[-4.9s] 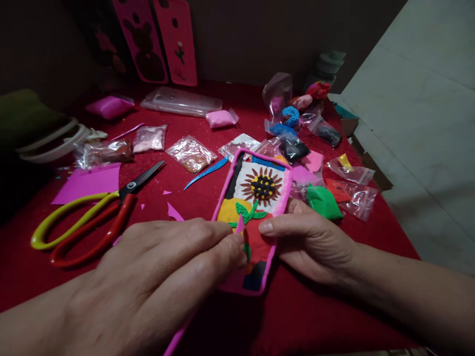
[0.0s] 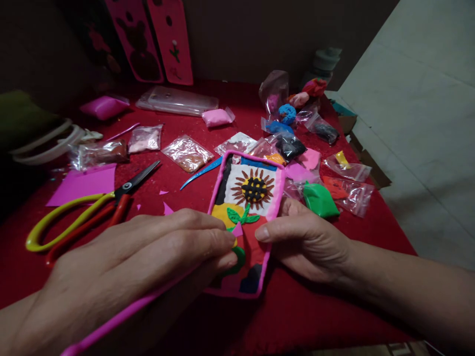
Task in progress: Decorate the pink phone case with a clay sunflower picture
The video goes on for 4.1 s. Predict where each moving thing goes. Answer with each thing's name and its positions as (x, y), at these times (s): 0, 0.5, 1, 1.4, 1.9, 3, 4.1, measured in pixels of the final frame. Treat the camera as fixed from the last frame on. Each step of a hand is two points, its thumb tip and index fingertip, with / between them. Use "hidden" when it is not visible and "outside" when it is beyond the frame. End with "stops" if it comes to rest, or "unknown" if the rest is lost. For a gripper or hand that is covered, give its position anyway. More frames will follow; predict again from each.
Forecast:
pink phone case with clay sunflower: (245, 224) (245, 223) (239, 226) (244, 218) (244, 217) (243, 220) (234, 207)
pink clay sculpting tool: hidden hidden (76, 245) (115, 264) (131, 231) (147, 168) (184, 165)
right hand: (251, 242)/(242, 203) (251, 240)/(228, 187) (254, 239)/(232, 198) (260, 231)/(246, 188) (266, 233)/(246, 192) (267, 236)/(246, 198) (269, 228)/(237, 181)

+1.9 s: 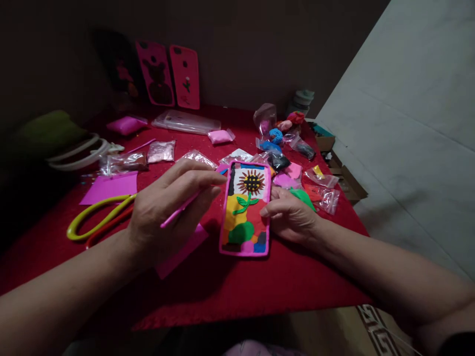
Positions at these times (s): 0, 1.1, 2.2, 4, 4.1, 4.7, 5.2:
pink phone case with clay sunflower: (246, 209) (246, 211) (240, 201) (239, 198) stops
pink clay sculpting tool: (183, 208) (186, 172) (205, 171) stops
left hand: (216, 190)/(231, 186) (200, 157)/(201, 184) (221, 181)/(216, 186) stops
right hand: (262, 219)/(247, 191) (263, 221)/(247, 195) (264, 215)/(241, 184) (255, 188)/(238, 177) (256, 187)/(238, 177) (255, 190)/(245, 180) (255, 187)/(249, 176)

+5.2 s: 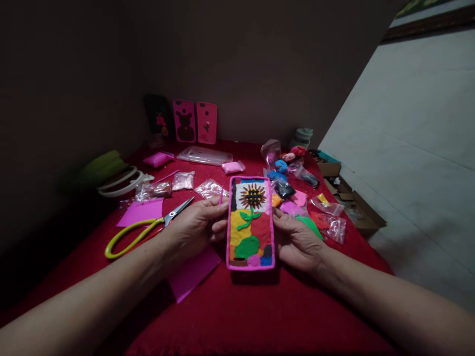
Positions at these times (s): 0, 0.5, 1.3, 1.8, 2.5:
right hand: (264, 215)/(259, 204) (262, 218)/(258, 206) (263, 217)/(256, 202) (260, 218)/(249, 206) (262, 216)/(253, 203)

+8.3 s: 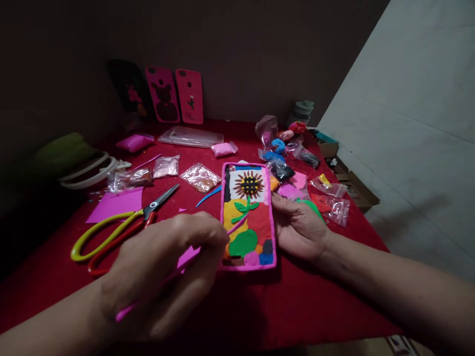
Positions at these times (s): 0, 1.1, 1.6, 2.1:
pink clay sculpting tool: (186, 262) (203, 261) stops
left hand: (213, 248)/(231, 252) (228, 250)/(239, 262) unknown
right hand: (262, 196)/(252, 187) (263, 201)/(260, 194) (264, 201)/(261, 194) (263, 201)/(258, 190)

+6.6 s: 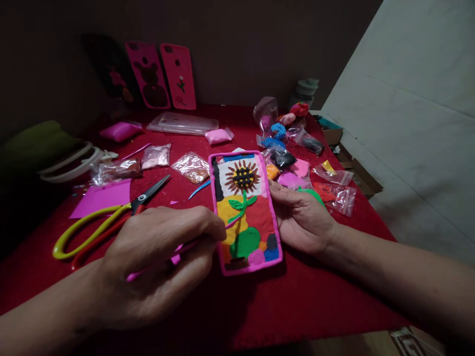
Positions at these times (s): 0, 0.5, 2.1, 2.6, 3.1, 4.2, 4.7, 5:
pink clay sculpting tool: (183, 247) (182, 248) (179, 254) (187, 238) (185, 238) (182, 235) (183, 236) (186, 239)
left hand: (209, 237)/(217, 258) (208, 237)/(219, 255) (204, 235)/(215, 258) (208, 234)/(222, 247) (204, 233)/(220, 246) (207, 233)/(220, 239) (210, 236)/(221, 244) (211, 234)/(223, 246)

